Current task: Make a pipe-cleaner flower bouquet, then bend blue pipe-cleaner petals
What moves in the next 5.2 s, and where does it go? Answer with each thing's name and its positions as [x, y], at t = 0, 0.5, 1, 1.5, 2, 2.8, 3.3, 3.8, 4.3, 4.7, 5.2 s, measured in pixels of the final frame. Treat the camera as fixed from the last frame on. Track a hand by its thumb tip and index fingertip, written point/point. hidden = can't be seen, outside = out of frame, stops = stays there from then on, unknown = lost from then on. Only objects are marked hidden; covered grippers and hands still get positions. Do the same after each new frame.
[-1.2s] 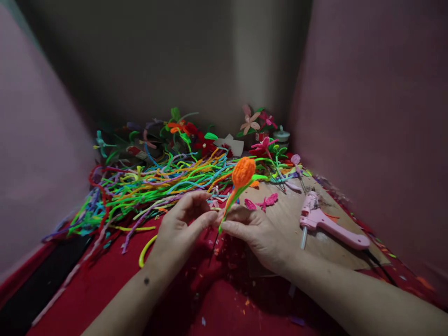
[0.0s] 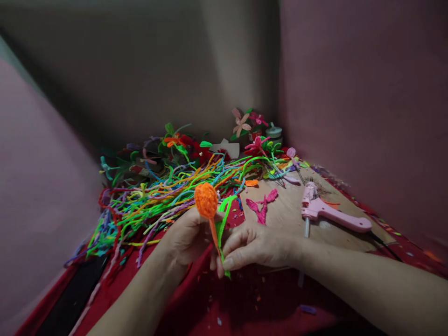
orange pipe-cleaner tulip with green leaf: [215, 224] [211, 236] [214, 234] [240, 180] [242, 185] [241, 183] [244, 189] [236, 184] [237, 189] [232, 196] [229, 204]
left hand: [223, 218]/[213, 228] [227, 220]/[223, 227] [232, 218]/[220, 225] [223, 210]/[225, 210] [232, 226]/[231, 216] [228, 215]/[231, 215] [225, 224]/[231, 222] [229, 218]/[226, 227] [228, 220]/[228, 230] [226, 217]/[224, 215] [231, 225]/[222, 233]
right hand: [226, 272]/[219, 280] [230, 283]/[229, 295] [228, 277]/[227, 290] [230, 205]/[230, 211] [229, 211]/[227, 219] [228, 216]/[221, 226] [227, 216]/[222, 224] [226, 217]/[221, 220] [228, 218]/[228, 223] [224, 225]/[228, 231] [219, 238]/[221, 242]

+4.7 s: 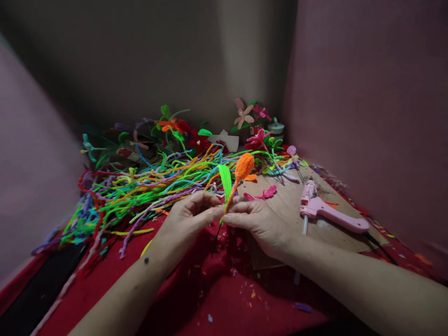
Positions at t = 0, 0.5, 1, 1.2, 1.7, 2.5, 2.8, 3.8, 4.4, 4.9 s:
orange pipe-cleaner tulip with green leaf: [233, 188] [229, 196] [228, 194] [229, 195] [224, 196] [221, 195] [220, 195] [217, 196] [214, 195] [216, 191]
left hand: [225, 209]/[222, 207] [230, 218]/[219, 226] [228, 220]/[220, 230] [226, 221]/[221, 227] [224, 224]/[225, 232] [221, 216]/[226, 217] [231, 227]/[226, 228] [226, 223]/[223, 226] [220, 225]/[221, 223] [225, 224]/[228, 219]
right hand: [222, 217]/[226, 224] [217, 231]/[218, 235] [215, 237]/[213, 233] [216, 235]/[215, 233] [214, 241]/[216, 244] [219, 238]/[214, 235] [214, 241]/[220, 243] [214, 237]/[211, 237] [217, 240]/[220, 249] [218, 233]/[217, 240]

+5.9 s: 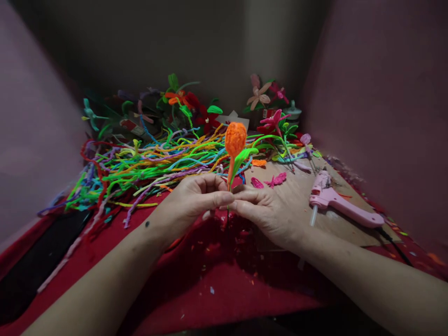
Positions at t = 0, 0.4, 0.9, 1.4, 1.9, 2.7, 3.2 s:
orange pipe-cleaner tulip with green leaf: [233, 166] [221, 167] [222, 164] [221, 181] [229, 169] [226, 166] [220, 170]
left hand: [233, 198]/[227, 199] [235, 201]/[233, 203] [235, 202]/[235, 199] [230, 212]/[225, 224] [233, 204]/[230, 201] [235, 201]/[233, 198] [227, 209]/[225, 218]
right hand: [229, 205]/[227, 219] [223, 213]/[215, 218] [223, 214]/[214, 220] [223, 234]/[217, 246] [231, 212]/[230, 226] [227, 210]/[221, 219] [221, 226]/[217, 238]

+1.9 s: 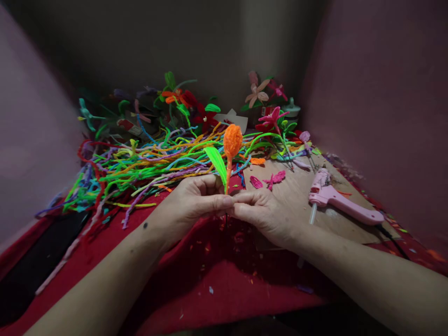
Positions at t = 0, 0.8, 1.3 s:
orange pipe-cleaner tulip with green leaf: [227, 168] [224, 165] [217, 169]
left hand: [231, 204]/[228, 200] [233, 200]/[232, 198] [225, 209]/[223, 217]
right hand: [229, 212]/[229, 225] [225, 210]/[219, 219] [219, 226]/[215, 238]

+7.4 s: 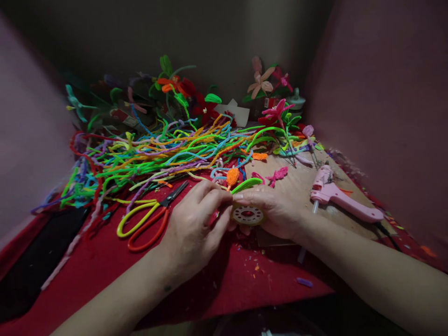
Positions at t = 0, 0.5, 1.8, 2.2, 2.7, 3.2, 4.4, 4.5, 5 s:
orange pipe-cleaner tulip with green leaf: [233, 189] [233, 191] [228, 195] [229, 184] [257, 171] [261, 180] [260, 178] [259, 177] [271, 168]
left hand: [228, 208]/[236, 202] [229, 218]/[233, 215] [215, 228]/[207, 232] [214, 225]/[206, 237] [227, 212]/[225, 215] [240, 220]/[249, 226] [259, 246]/[278, 220] [239, 204]/[249, 186] [202, 148]/[200, 157]
right hand: [234, 200]/[233, 214] [231, 200]/[239, 219] [261, 224]/[260, 217] [257, 218]/[251, 223] [245, 198]/[243, 194] [259, 213]/[252, 210] [245, 205]/[252, 208] [245, 203]/[249, 206] [253, 187]/[257, 192]

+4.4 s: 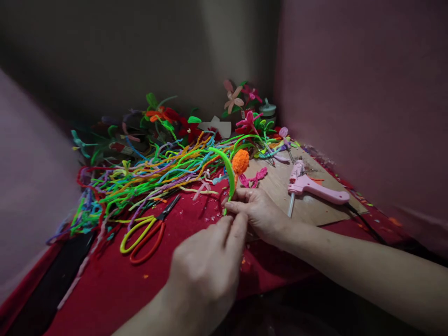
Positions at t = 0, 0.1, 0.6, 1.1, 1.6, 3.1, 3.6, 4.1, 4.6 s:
orange pipe-cleaner tulip with green leaf: [232, 181] [232, 180] [243, 171] [233, 165] [224, 161] [228, 166] [202, 195] [201, 193] [225, 169]
left hand: [230, 236]/[244, 213] [211, 205]/[218, 189] [183, 164]/[183, 172] [128, 164]/[126, 162] [207, 194]/[207, 195] [217, 207]/[214, 212] [215, 211]/[212, 207] [208, 207]/[206, 204] [228, 211]/[224, 214]
right hand: [222, 205]/[229, 208] [222, 205]/[226, 207] [230, 190]/[234, 193] [221, 191]/[225, 190] [213, 187]/[212, 187] [216, 195]/[215, 197] [208, 234]/[210, 234] [208, 229]/[206, 224] [217, 193]/[213, 193]

